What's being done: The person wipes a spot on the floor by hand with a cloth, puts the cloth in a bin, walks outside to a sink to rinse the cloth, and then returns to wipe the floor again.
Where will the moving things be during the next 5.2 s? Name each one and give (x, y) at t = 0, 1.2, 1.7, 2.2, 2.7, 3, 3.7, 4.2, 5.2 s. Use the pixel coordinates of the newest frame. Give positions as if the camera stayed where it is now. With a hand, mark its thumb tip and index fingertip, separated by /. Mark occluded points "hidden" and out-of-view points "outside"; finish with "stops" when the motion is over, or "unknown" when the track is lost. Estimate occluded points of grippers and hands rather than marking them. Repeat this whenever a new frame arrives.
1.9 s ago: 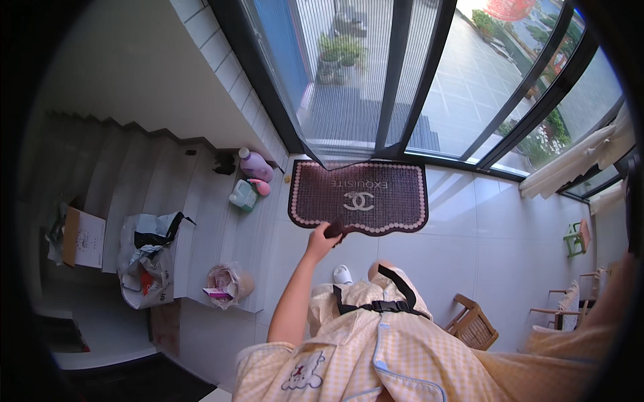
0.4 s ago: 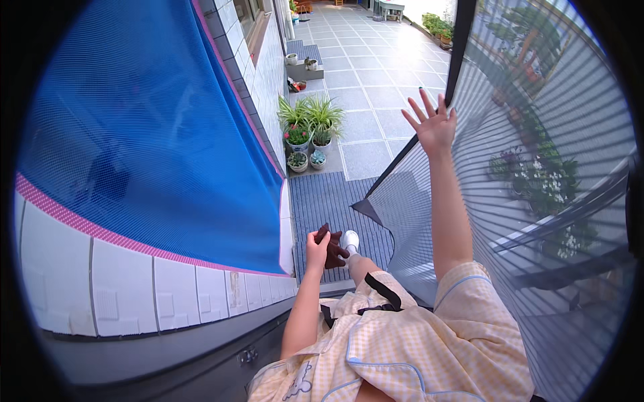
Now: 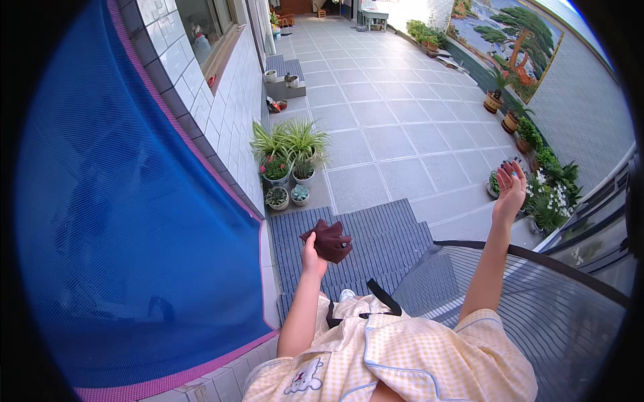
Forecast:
dark brown cloth: (330, 242) (380, 132) (376, 91) (380, 65) (376, 53) (377, 47) (377, 37) (382, 33) (381, 17)
left hand: (313, 224)/(322, 220) (365, 119)/(366, 119) (370, 82)/(377, 84) (376, 62)/(381, 66) (372, 50)/(375, 52) (374, 45)/(377, 47) (374, 37)/(376, 38) (376, 32)/(376, 32) (379, 15)/(378, 16)
right hand: (511, 174)/(511, 162) (401, 141)/(402, 140) (380, 96)/(378, 94) (383, 63)/(381, 62) (378, 50)/(379, 51) (380, 46)/(380, 47) (379, 34)/(378, 35) (386, 32)/(386, 32) (385, 19)/(385, 19)

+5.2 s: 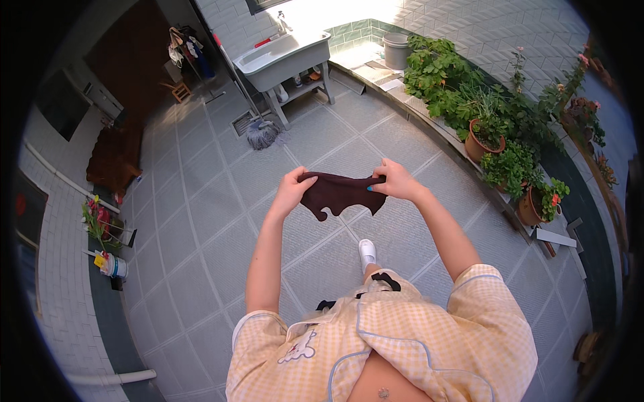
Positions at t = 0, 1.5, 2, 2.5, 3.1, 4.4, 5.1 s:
dark brown cloth: (340, 193) (277, 40) (283, 38) (289, 39) (296, 39) (298, 36) (289, 39)
left hand: (313, 178)/(312, 183) (268, 38)/(269, 35) (276, 37)/(280, 35) (286, 37)/(290, 36) (292, 37)/(296, 34) (297, 31)/(297, 33) (288, 33)/(291, 35)
right hand: (371, 191)/(377, 183) (298, 37)/(294, 36) (284, 19)/(285, 18) (285, 18)/(285, 18) (299, 36)/(300, 36) (302, 32)/(301, 32) (285, 20)/(284, 20)

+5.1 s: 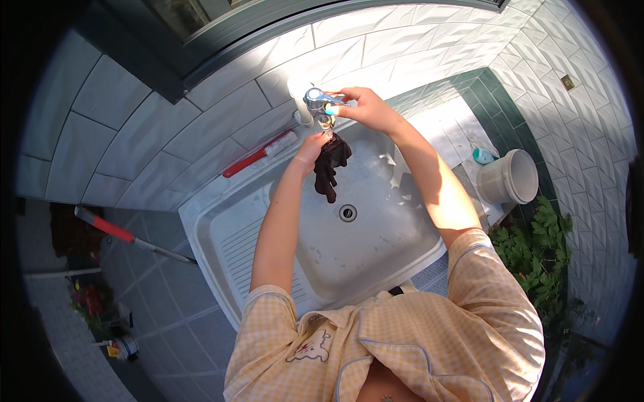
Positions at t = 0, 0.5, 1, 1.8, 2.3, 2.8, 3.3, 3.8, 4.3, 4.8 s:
dark brown cloth: (331, 162) (348, 153) (316, 164) (358, 137) (339, 160) (336, 158) (341, 151) (331, 157) (352, 145) (357, 155)
left hand: (329, 130)/(335, 138) (334, 143)/(329, 140) (303, 141)/(303, 143) (359, 156)/(356, 144) (329, 156)/(328, 141) (339, 142)/(338, 140) (335, 132)/(337, 136) (314, 155)/(310, 157) (330, 142)/(325, 130) (342, 143)/(332, 123)
right hand: (333, 113)/(325, 96) (357, 145)/(357, 140) (314, 146)/(318, 140) (355, 114)/(351, 116) (349, 148)/(334, 157) (338, 137)/(326, 149) (345, 134)/(340, 150) (341, 140)/(341, 136) (344, 129)/(340, 127) (360, 129)/(356, 124)

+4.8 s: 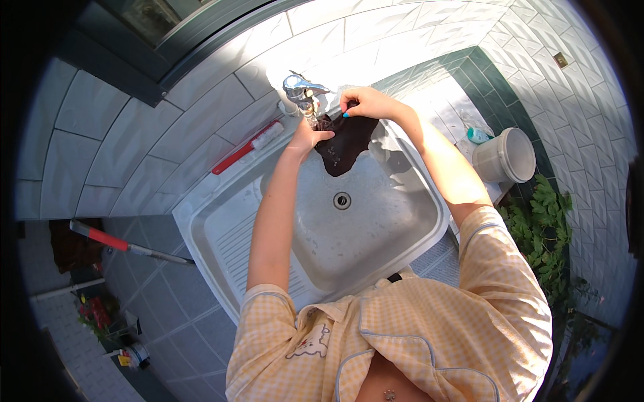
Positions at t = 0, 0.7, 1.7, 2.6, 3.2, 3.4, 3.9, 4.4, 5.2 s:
dark brown cloth: (345, 142) (289, 152) (343, 130) (311, 156) (346, 121) (329, 145) (317, 146) (327, 138) (324, 137)
left hand: (329, 131)/(317, 111) (278, 145)/(269, 149) (315, 126)/(304, 118) (307, 128)/(310, 122) (323, 133)/(320, 131) (320, 138)/(317, 127) (314, 127)/(311, 125) (320, 120)/(322, 123) (311, 156)/(308, 138)
right hand: (345, 115)/(342, 110) (299, 129)/(288, 128) (354, 101)/(353, 94) (312, 136)/(310, 130) (385, 105)/(368, 107) (356, 138)/(347, 153) (316, 124)/(303, 134) (332, 123)/(330, 137) (329, 116)/(328, 112)

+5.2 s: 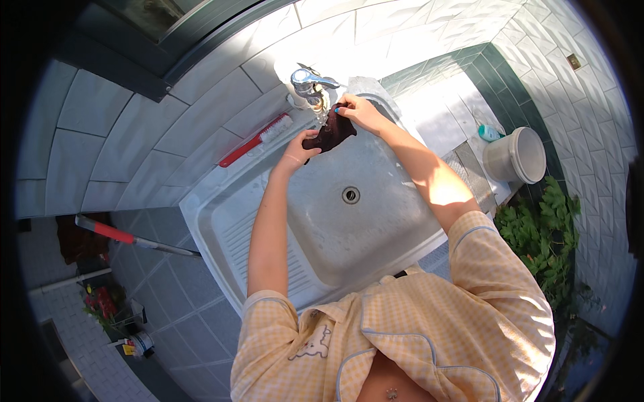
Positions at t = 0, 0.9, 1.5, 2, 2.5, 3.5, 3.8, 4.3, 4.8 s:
dark brown cloth: (332, 132) (336, 139) (307, 149) (350, 123) (340, 133) (321, 137) (337, 138) (334, 132) (324, 133)
left hand: (319, 150)/(316, 132) (306, 110)/(307, 115) (285, 131)/(280, 136) (330, 114)/(322, 108) (336, 120)/(327, 104) (301, 127)/(298, 125) (325, 121)/(325, 116) (343, 128)/(337, 122) (316, 122)/(321, 124)
right hand: (337, 110)/(337, 106) (357, 117)/(356, 115) (320, 119)/(318, 110) (343, 102)/(346, 90) (330, 103)/(334, 98) (329, 127)/(321, 128) (333, 128)/(325, 131) (335, 116)/(320, 125) (331, 121)/(327, 134)

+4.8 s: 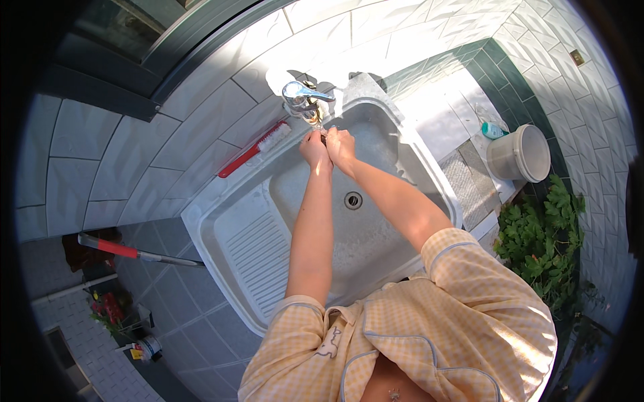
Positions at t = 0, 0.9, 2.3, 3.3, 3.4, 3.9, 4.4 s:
dark brown cloth: (324, 140) (332, 143) (331, 201) (349, 224) (360, 232) (369, 250) (314, 269)
left hand: (316, 129)/(321, 130) (318, 122)/(324, 124) (316, 187)/(318, 188) (361, 228)/(351, 227) (368, 236)/(356, 235) (379, 258)/(371, 254) (323, 291)/(305, 277)
right hand: (331, 127)/(328, 140) (340, 107)/(334, 102) (331, 188)/(334, 192) (332, 208)/(347, 206) (338, 219)/(353, 213) (356, 247)/(365, 234) (305, 271)/(315, 258)

